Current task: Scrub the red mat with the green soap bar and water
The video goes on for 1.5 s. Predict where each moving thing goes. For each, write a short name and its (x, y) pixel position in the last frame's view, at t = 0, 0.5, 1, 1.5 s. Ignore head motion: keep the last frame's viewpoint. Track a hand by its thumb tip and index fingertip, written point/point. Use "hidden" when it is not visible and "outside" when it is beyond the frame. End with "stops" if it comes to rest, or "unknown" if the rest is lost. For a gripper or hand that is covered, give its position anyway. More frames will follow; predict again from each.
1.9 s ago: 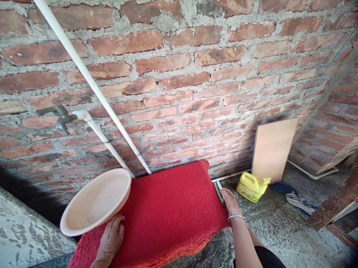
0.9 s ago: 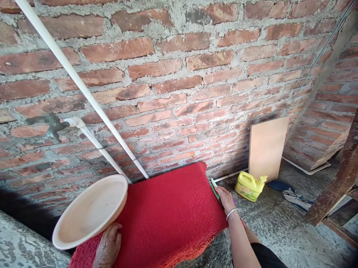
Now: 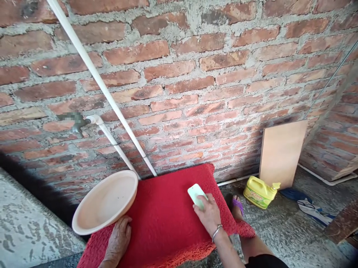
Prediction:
light green soap-shaped scrub brush: (198, 197) (206, 197) (220, 211) (223, 217)
right hand: (197, 204)/(198, 197) (204, 205)/(205, 199) (217, 219)/(220, 213) (221, 224)/(224, 219)

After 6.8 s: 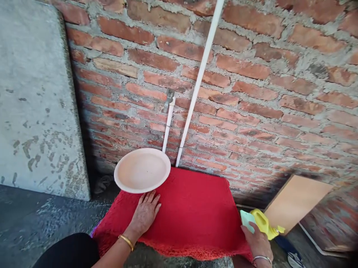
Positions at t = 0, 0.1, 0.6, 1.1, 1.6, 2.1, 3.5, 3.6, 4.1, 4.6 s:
light green soap-shaped scrub brush: (249, 223) (237, 214) (186, 194) (233, 205) (175, 183) (238, 198) (191, 181) (180, 179) (197, 183) (220, 201)
right hand: (242, 223)/(245, 221) (233, 218)/(236, 215) (184, 203)/(185, 195) (229, 208)/(229, 207) (175, 190)/(176, 185) (231, 196)/(233, 198) (188, 184)/(190, 183) (176, 183)/(178, 182) (195, 188)/(197, 185) (216, 202)/(218, 203)

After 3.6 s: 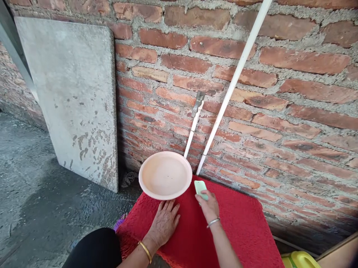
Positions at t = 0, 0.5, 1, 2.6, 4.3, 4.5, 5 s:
light green soap-shaped scrub brush: (201, 191) (221, 198) (251, 229) (217, 222) (187, 208) stops
left hand: (178, 213)/(179, 204) (175, 214)/(179, 205) (178, 213)/(179, 204) (161, 217)/(167, 214) (177, 184)/(177, 174) unknown
right hand: (197, 195)/(199, 194) (218, 205)/(220, 201) (246, 230)/(249, 230) (213, 220)/(215, 223) (187, 219)/(185, 204) stops

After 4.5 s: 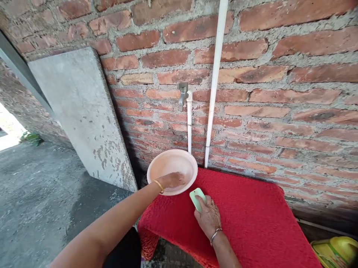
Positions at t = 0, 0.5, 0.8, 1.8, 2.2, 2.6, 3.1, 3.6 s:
light green soap-shaped scrub brush: (198, 199) (199, 199) (199, 198) (200, 199) (199, 200) (231, 208) (254, 209) (260, 212)
pale pink plastic basin: (172, 172) (173, 172) (172, 171) (167, 183) (167, 184) (165, 186) stops
right hand: (199, 212)/(196, 197) (199, 211)/(196, 196) (198, 211)/(196, 195) (200, 213)/(196, 196) (197, 212)/(196, 198) (230, 216)/(229, 204) (246, 209)/(251, 204) (253, 214)/(257, 207)

